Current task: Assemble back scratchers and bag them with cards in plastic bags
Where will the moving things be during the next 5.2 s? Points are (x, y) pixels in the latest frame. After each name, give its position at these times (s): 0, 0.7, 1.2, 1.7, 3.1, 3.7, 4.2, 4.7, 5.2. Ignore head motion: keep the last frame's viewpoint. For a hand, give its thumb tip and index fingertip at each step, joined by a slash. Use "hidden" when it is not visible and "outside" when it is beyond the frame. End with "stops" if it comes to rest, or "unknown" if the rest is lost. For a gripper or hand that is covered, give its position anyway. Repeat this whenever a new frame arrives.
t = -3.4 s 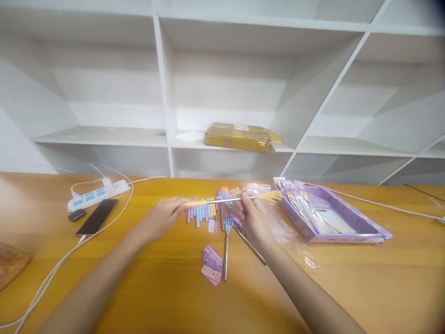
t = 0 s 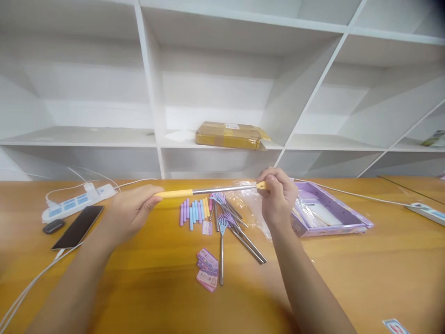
yellow telescopic back scratcher: (217, 190) (218, 193) (215, 198) (218, 205) (189, 208) (188, 190) (207, 173) (212, 178) (213, 175)
left hand: (157, 195)/(163, 196) (169, 198)/(170, 206) (175, 198)/(172, 214) (186, 200)/(181, 220) (179, 213)/(178, 219) (158, 190)/(164, 190) (104, 169)/(109, 173) (111, 179)/(106, 187) (97, 185)/(99, 190)
right hand: (266, 174)/(259, 182) (262, 179)/(251, 188) (248, 188)/(236, 193) (247, 197)/(238, 203) (208, 208)/(211, 211) (226, 190)/(225, 195) (307, 172)/(293, 169) (300, 177)/(293, 171) (300, 175)/(292, 169)

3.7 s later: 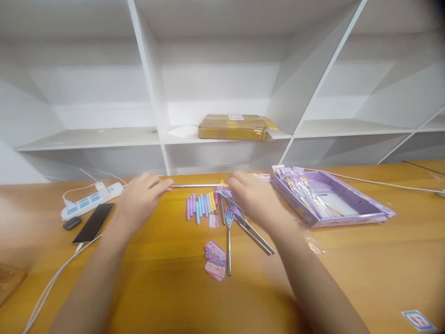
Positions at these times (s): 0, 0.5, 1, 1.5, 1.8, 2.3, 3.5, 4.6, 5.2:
yellow telescopic back scratcher: (193, 186) (210, 169) (217, 173) (217, 171) (205, 171) (208, 169) (187, 197) (191, 210) (186, 202)
left hand: (163, 188)/(170, 187) (111, 170)/(117, 173) (119, 179)/(115, 187) (107, 185)/(109, 190) (94, 183)/(96, 189) (99, 184)/(98, 189) (162, 200)/(166, 206) (170, 213)/(176, 217) (165, 206)/(170, 211)
right hand: (231, 185)/(230, 190) (318, 163)/(303, 160) (310, 168)/(302, 162) (310, 166)/(301, 160) (308, 165)/(292, 159) (305, 163)/(295, 157) (228, 193)/(217, 189) (224, 215)/(217, 216) (208, 197)/(206, 192)

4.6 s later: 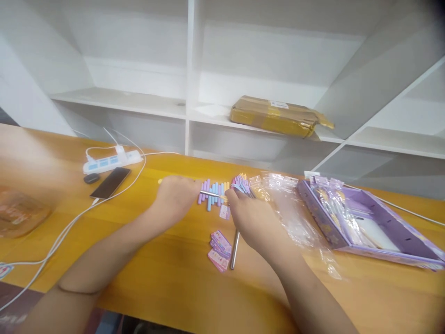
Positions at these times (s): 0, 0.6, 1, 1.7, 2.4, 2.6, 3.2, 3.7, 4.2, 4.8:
yellow telescopic back scratcher: (207, 193) (203, 183) (203, 184) (208, 188) (208, 172) (210, 167) (226, 162) (237, 164) stops
left hand: (184, 191)/(189, 196) (181, 183)/(183, 189) (181, 182)/(183, 189) (185, 186)/(186, 193) (168, 170)/(170, 178) (168, 166)/(170, 170) (141, 153)/(141, 158) (148, 155)/(151, 158) (150, 156)/(152, 159) (151, 158)/(153, 161)
right hand: (242, 208)/(233, 206) (230, 184)/(228, 179) (224, 186)/(224, 185) (221, 190)/(229, 195) (260, 174)/(249, 176) (260, 169)/(261, 173) (318, 174)/(325, 175) (331, 182)/(322, 183) (336, 178)/(331, 178) (335, 175)/(333, 175)

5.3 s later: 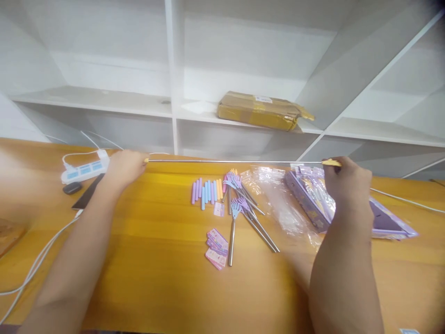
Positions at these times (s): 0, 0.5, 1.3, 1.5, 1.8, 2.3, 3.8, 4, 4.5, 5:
yellow telescopic back scratcher: (233, 161) (223, 165) (218, 167) (217, 166) (217, 165) (207, 171) (201, 188) (198, 188) (207, 195) (223, 183)
left hand: (140, 163)/(142, 167) (156, 167)/(157, 172) (164, 171)/(164, 177) (163, 171)/(164, 177) (159, 171)/(160, 176) (167, 176)/(168, 182) unknown
right hand: (327, 163)/(325, 161) (288, 166)/(290, 163) (271, 164)/(274, 163) (272, 163)/(275, 162) (272, 164)/(274, 162) (250, 170)/(253, 172) (228, 196)/(225, 192) (228, 192)/(226, 189) (255, 202)/(251, 196) (331, 210)/(322, 196)

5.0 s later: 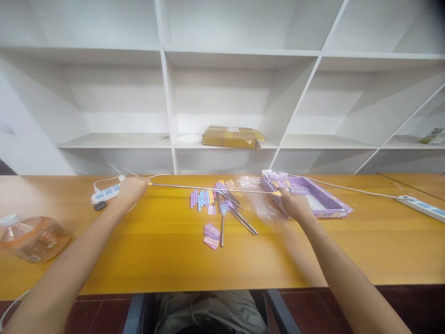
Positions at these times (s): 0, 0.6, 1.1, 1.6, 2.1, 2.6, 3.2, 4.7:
yellow telescopic back scratcher: (211, 188) (214, 188) (207, 173) (206, 174) (205, 176) (215, 176) (222, 174) (200, 195)
left hand: (143, 185)/(144, 188) (151, 186)/(151, 189) (150, 176)/(148, 180) (147, 177)/(141, 180) stops
right hand: (284, 199)/(280, 191) (284, 193)/(283, 192) (268, 173)/(269, 175) (265, 171)/(270, 175) (278, 178)/(279, 180) (289, 175)/(292, 179) (279, 163)/(285, 161) (212, 187)/(211, 190)

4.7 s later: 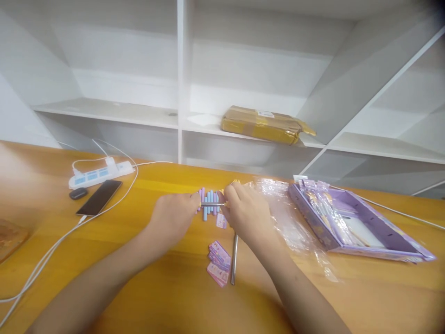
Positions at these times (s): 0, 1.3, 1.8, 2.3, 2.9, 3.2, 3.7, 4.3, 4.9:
yellow telescopic back scratcher: (209, 204) (172, 181) (178, 188) (179, 189) (212, 214) (216, 234) (217, 217) (266, 201) (241, 228)
clear plastic bag: hidden hidden hidden (300, 213) (242, 179) (233, 188) (221, 182) (187, 171) (183, 178)
left hand: (185, 205)/(189, 210) (167, 188)/(168, 193) (172, 191)/(171, 195) (177, 194)/(173, 190) (213, 203)/(224, 210) (236, 248)/(236, 248) (235, 234)/(230, 237) (209, 192)/(205, 198) (204, 187)/(203, 195)
right hand: (231, 195)/(228, 200) (279, 194)/(287, 195) (273, 195)/(284, 192) (300, 192)/(301, 196) (252, 168)/(248, 168) (237, 175)/(233, 176) (216, 185)/(210, 190) (252, 178)/(251, 194) (217, 209)/(221, 227)

